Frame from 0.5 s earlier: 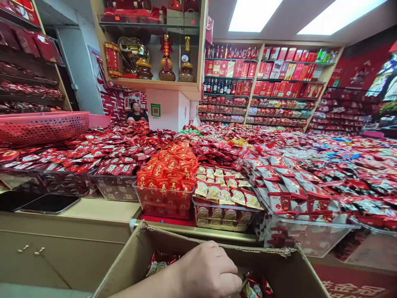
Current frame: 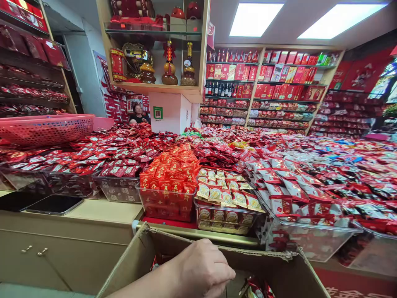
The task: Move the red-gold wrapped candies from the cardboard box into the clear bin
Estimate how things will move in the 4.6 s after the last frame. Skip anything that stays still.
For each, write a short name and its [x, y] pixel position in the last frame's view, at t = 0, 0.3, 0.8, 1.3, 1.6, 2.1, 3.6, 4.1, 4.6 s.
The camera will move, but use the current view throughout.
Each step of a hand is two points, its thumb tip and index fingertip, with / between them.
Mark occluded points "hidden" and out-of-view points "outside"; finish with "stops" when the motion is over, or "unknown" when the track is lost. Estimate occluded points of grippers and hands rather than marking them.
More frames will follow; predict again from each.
red-gold wrapped candy: hidden hidden [224, 238] [221, 235] [221, 234] [220, 223] [230, 193] stops
left hand: [227, 283]/[234, 282] [225, 270]/[235, 271] [224, 237]/[226, 228] [227, 245]/[230, 234] [227, 242]/[230, 235] [220, 229]/[216, 206] [232, 206]/[232, 187] [229, 280]/[230, 282] [215, 276]/[225, 273]

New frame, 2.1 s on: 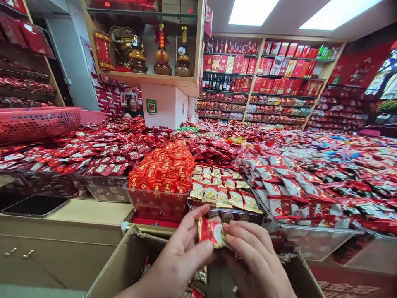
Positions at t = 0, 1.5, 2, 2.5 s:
red-gold wrapped candy: [213, 233] [225, 195] stops
left hand: [213, 241]/[209, 211] [227, 209]/[227, 188] [223, 292]/[223, 294] [207, 289]/[219, 284]
right hand: [231, 249]/[224, 240] [233, 205]/[223, 201] unknown

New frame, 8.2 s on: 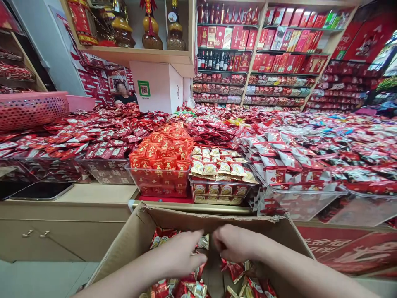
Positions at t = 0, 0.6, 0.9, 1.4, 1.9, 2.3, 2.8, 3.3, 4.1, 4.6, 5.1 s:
red-gold wrapped candy: hidden [208, 232] [206, 221] [213, 220] [210, 219] [247, 172] [245, 166] [246, 167] [234, 169] stops
left hand: [207, 257]/[210, 239] [215, 247]/[210, 217] [207, 223]/[203, 211] [202, 223]/[196, 205] [208, 217]/[206, 221] [224, 193]/[230, 177] [240, 185]/[238, 165] [223, 178]/[216, 157] [225, 181]/[222, 162] [208, 274]/[208, 269] [201, 261]/[201, 253]
right hand: [229, 260]/[225, 258] [215, 225]/[216, 214] [220, 216]/[222, 214] [212, 231]/[211, 215] [226, 230]/[216, 221] [255, 181]/[251, 178] [257, 173]/[253, 178] [254, 174]/[252, 178] [234, 224]/[236, 227] unknown

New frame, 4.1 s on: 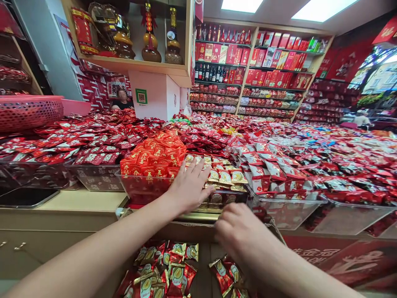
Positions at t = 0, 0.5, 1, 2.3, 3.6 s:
red-gold wrapped candy: hidden hidden hidden [191, 207] [191, 153]
left hand: [214, 190]/[212, 171] [194, 289]/[194, 283] [187, 275]/[188, 266] [192, 224]/[195, 199] unknown

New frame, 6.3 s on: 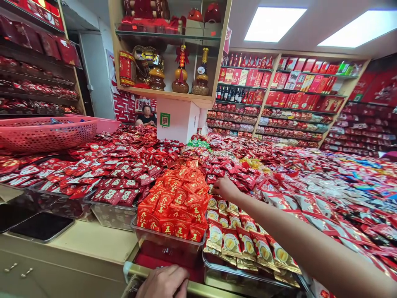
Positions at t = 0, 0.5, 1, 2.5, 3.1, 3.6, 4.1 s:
right hand: [211, 191]/[216, 190] [215, 192]/[213, 189] [215, 193]/[216, 192] [227, 189]/[229, 187] [241, 215]/[240, 217] unknown

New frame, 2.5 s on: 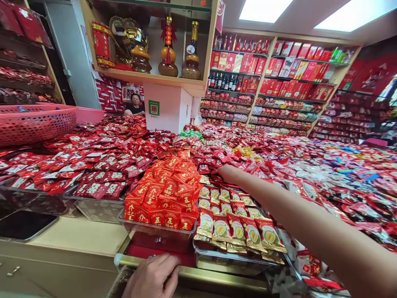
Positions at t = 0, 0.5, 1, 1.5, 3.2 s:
right hand: [219, 178]/[221, 176] [231, 202]/[230, 204] unknown

